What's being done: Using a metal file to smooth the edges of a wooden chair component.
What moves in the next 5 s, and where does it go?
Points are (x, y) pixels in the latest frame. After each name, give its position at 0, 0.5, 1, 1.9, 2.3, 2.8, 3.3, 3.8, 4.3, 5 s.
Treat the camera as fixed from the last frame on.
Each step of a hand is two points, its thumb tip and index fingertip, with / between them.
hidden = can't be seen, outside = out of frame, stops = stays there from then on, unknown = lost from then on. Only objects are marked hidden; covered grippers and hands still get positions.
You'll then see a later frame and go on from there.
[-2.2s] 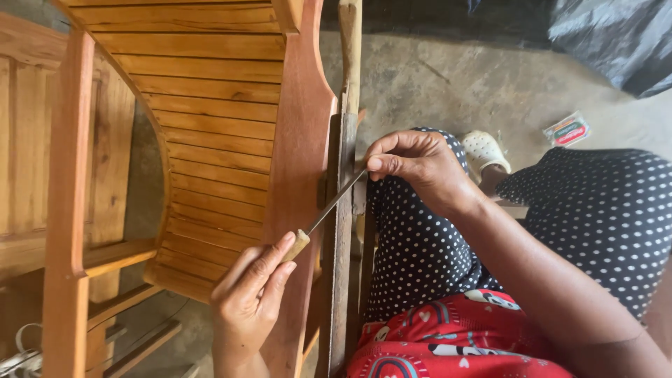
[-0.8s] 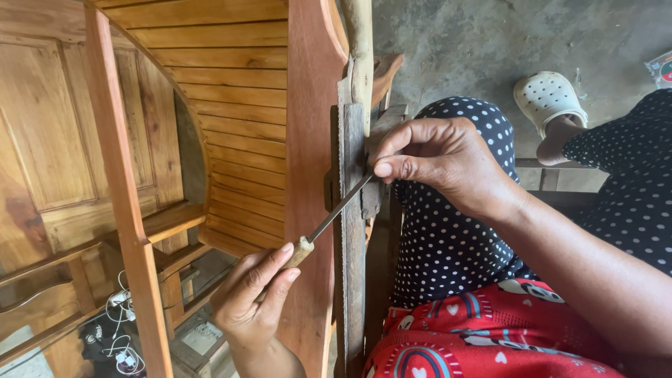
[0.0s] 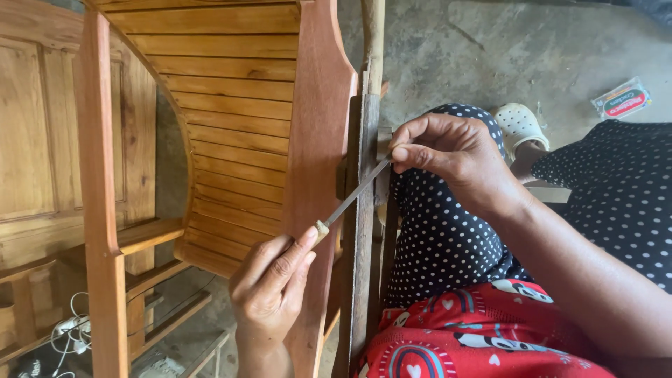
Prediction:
metal file with wooden handle: (343, 206) (342, 209) (339, 209) (338, 211) (345, 216) (344, 218) (343, 225) (361, 221) (366, 212) (381, 170)
left hand: (312, 254)/(307, 232) (309, 254)/(302, 235) (306, 252)/(299, 232) (311, 254)/(304, 238) (307, 273)/(313, 246) (304, 284)/(315, 253) (305, 294)/(308, 260) (334, 305)/(313, 265) (343, 291)/(322, 255) (356, 242)/(337, 212)
right hand: (402, 153)/(397, 148) (405, 154)/(401, 152) (403, 154)/(400, 154) (402, 154)/(397, 153) (395, 158)/(394, 155) (389, 161)/(394, 154) (387, 160)/(392, 157) (408, 146)/(409, 146) (408, 137)/(408, 139) (423, 88)/(418, 92)

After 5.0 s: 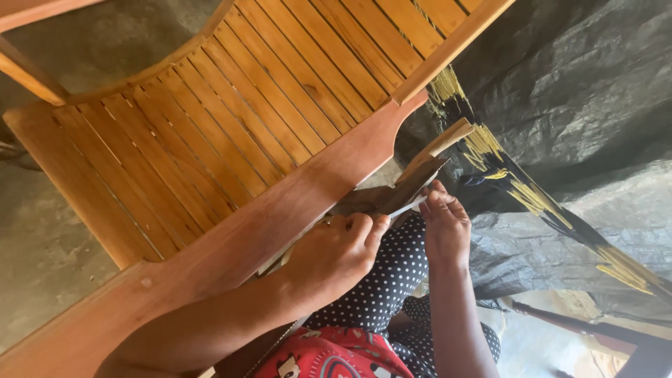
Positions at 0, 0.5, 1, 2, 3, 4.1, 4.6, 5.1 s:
metal file with wooden handle: (395, 213) (390, 216) (397, 208) (400, 202) (399, 200) (398, 200) (401, 201) (398, 207)
left hand: (362, 242)/(378, 213) (357, 245)/(373, 214) (363, 226)/(384, 201) (354, 214)/(391, 200) (370, 216)/(391, 198) (370, 214)/(393, 197) (362, 218)/(397, 200) (357, 224)/(390, 206)
right hand: (437, 195)/(434, 194) (433, 200)/(432, 200) (446, 198)/(446, 197) (450, 200)/(450, 200) (449, 200)/(448, 201) (446, 202)/(445, 203) (440, 196)/(436, 197) (435, 200)/(434, 201)

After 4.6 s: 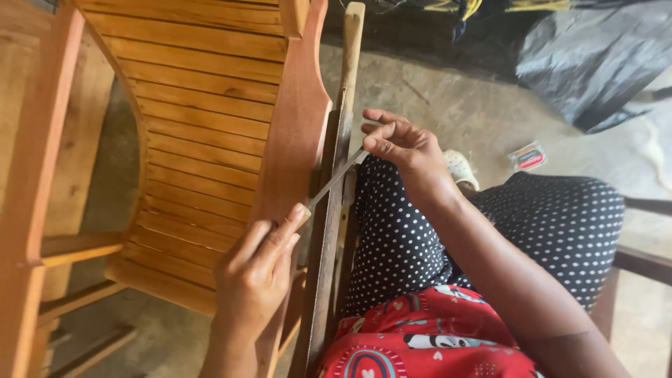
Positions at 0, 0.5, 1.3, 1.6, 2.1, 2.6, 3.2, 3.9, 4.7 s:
metal file with wooden handle: (327, 188) (328, 195) (324, 199) (324, 202) (313, 208) (326, 188) (333, 182) (319, 198) (313, 213)
left hand: (298, 237)/(302, 206) (300, 244)/(303, 214) (294, 242)/(297, 217) (288, 247)/(300, 221) (269, 257)/(281, 230) (283, 241)/(302, 201) (290, 235)/(311, 197) (272, 258)/(288, 219) (271, 271)/(285, 235)
right hand: (371, 142)/(371, 143) (368, 151)/(371, 151) (369, 154)/(369, 152) (366, 155)/(367, 154) (357, 166)/(359, 163) (376, 138)/(375, 140) (379, 134)/(381, 130) (361, 151)/(362, 149) (355, 167)/(355, 152)

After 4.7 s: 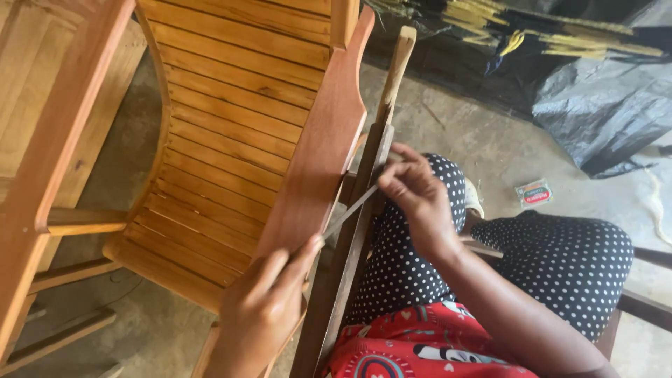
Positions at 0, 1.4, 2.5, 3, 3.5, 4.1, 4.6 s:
metal file with wooden handle: (343, 217) (366, 198) (363, 195) (363, 197) (353, 208) (354, 209) (359, 221)
left hand: (300, 269)/(320, 237) (333, 237)/(346, 207) (330, 231)/(344, 204) (328, 232)/(344, 206) (312, 246)/(331, 222) (314, 247)/(321, 217) (310, 259)/(314, 229)
right hand: (386, 177)/(388, 163) (420, 149)/(422, 149) (415, 152)/(414, 154) (415, 156)/(415, 157) (404, 168)/(405, 165) (407, 170)/(408, 172) (417, 193)/(417, 188)

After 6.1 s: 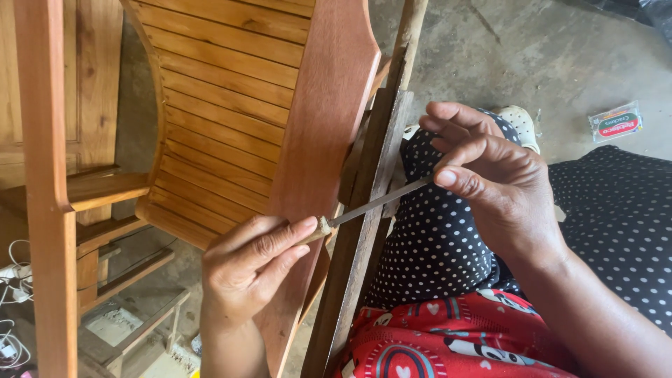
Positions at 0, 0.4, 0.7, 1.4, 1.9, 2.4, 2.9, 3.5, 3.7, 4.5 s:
metal file with wooden handle: (355, 213) (352, 204) (357, 201) (349, 211) (356, 217) (346, 224) (336, 238) (364, 188) (340, 226) (340, 217)
left hand: (303, 243)/(301, 218) (298, 218)/(303, 189) (311, 242)/(310, 218) (303, 251)/(316, 228) (308, 266)/(324, 236) (290, 273)/(313, 245) (287, 301)/(304, 265) (301, 261)/(324, 221) (279, 287)/(303, 245) (268, 291)/(300, 240)
right hand: (442, 180)/(444, 170) (448, 208)/(454, 197) (437, 165)/(444, 157) (420, 159)/(424, 156) (419, 156)/(420, 150) (413, 168)/(413, 163) (403, 172)/(405, 169) (432, 133)/(433, 132) (411, 163)/(413, 159) (412, 162)/(412, 158)

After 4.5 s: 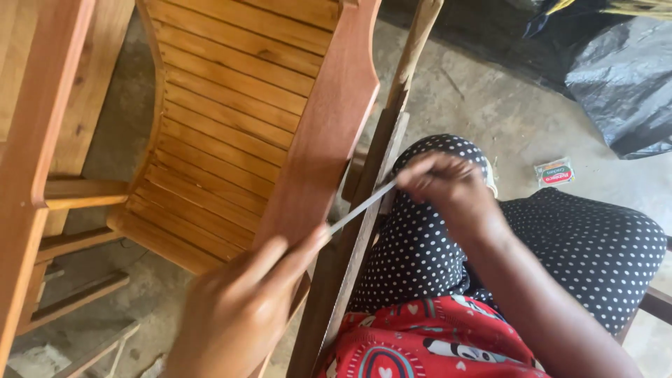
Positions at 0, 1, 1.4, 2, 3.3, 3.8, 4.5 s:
metal file with wooden handle: (348, 218) (363, 201) (362, 202) (350, 209) (360, 201) (370, 196) (375, 188)
left hand: (279, 279)/(319, 229) (315, 246)/(337, 209) (313, 246)/(334, 210) (297, 252)/(323, 219) (302, 256)/(325, 217) (313, 253)/(345, 205) (316, 235)/(341, 198)
right hand: (408, 179)/(409, 175) (433, 164)/(436, 162) (428, 169)/(433, 171) (418, 171)/(422, 170) (420, 159)/(420, 161) (426, 153)/(426, 151) (432, 156)/(432, 153)

